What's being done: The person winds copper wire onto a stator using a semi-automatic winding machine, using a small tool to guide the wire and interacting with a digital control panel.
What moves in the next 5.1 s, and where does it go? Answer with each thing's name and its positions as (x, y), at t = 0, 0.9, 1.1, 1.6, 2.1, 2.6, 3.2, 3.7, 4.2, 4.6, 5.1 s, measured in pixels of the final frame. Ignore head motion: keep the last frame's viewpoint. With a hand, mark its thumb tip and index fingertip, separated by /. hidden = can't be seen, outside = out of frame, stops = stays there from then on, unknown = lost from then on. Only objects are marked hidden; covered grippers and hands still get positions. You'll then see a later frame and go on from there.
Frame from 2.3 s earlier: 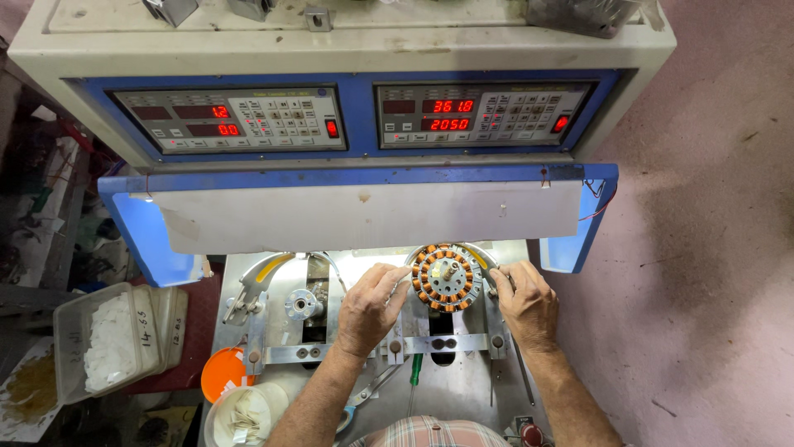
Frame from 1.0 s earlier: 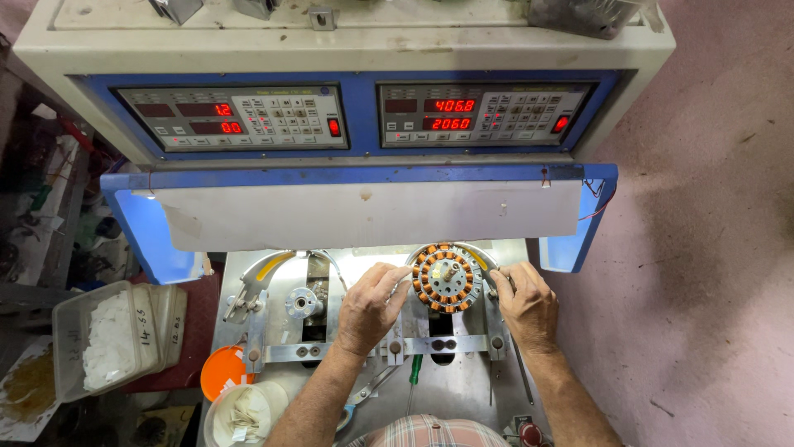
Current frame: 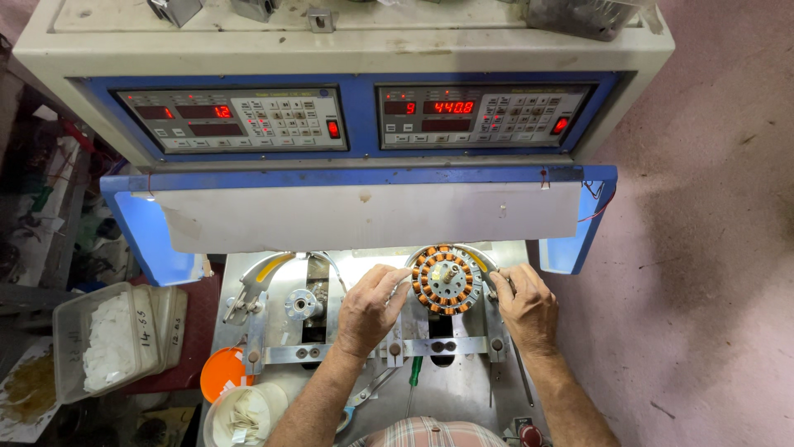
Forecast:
right hand: (494, 273)/(502, 281) (493, 273)/(500, 281) (492, 273)/(500, 281) (498, 306)/(507, 296) (514, 411)/(522, 414) (511, 430)/(514, 421) (513, 434)/(516, 423) (514, 435)/(519, 426) (526, 317)/(531, 306) (501, 291)/(503, 285) (498, 288)/(502, 286)

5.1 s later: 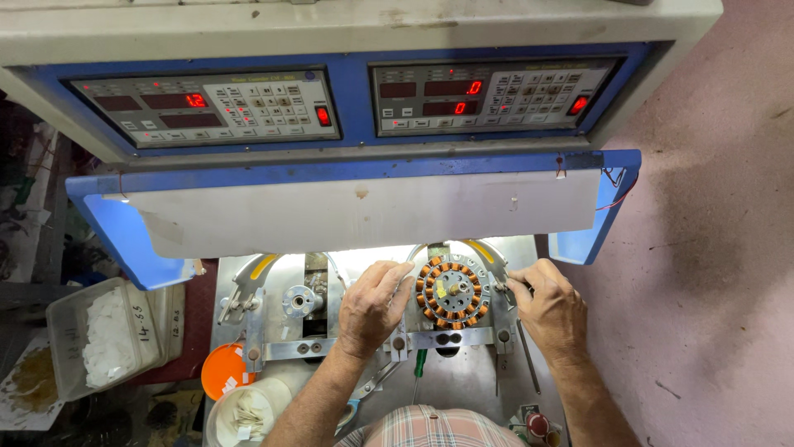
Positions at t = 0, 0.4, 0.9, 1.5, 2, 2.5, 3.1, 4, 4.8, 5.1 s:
round stator with copper windings: (453, 292) (453, 292) (453, 292) (453, 292) (453, 292) (446, 274) (450, 272) stops
left hand: (409, 280)/(408, 266) (409, 280)/(409, 266) (411, 282)/(408, 267) (414, 280)/(410, 265) (446, 325)/(441, 296) (467, 332)/(403, 282) (481, 304)/(413, 262) (425, 282)/(410, 248) (416, 273)/(407, 243) (418, 275)/(410, 245)
right hand: (509, 282)/(514, 279) (506, 272)/(510, 274) (506, 273)/(510, 275) (513, 398)/(547, 360) (524, 249)/(510, 241) (459, 195)/(456, 194) (458, 198)/(455, 197) (533, 442)/(522, 407) (521, 435)/(533, 382) (519, 417)/(535, 372)

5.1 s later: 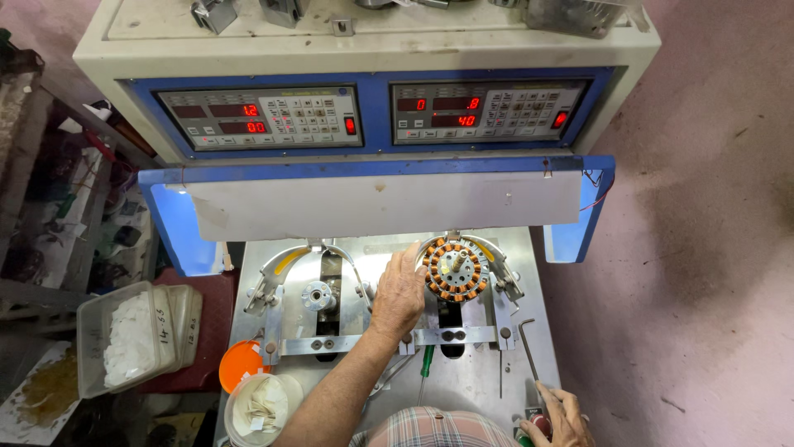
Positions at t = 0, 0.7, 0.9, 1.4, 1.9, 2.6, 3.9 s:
left hand: (424, 270)/(417, 243) (426, 273)/(412, 242) (422, 291)/(403, 257) (422, 285)/(399, 286) stops
right hand: (523, 425)/(538, 380) (523, 411)/(528, 387) (523, 416)/(529, 408) (531, 425)/(538, 415) (529, 433)/(536, 413) (532, 436)/(541, 422) (526, 429)/(540, 421)

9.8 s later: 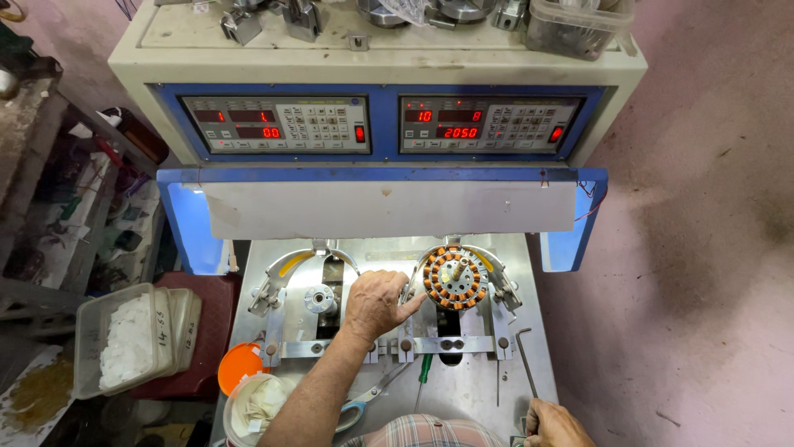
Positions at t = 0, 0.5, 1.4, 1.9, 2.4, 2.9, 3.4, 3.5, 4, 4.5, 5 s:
right hand: (529, 442)/(536, 426) (529, 439)/(535, 426) (526, 410)/(536, 417) (527, 411)/(535, 417) (533, 429)/(539, 425) (523, 424)/(532, 415) (516, 313)/(522, 297) (511, 304)/(517, 286) (506, 293)/(506, 274) (501, 297)/(501, 279) (494, 304)/(495, 287)

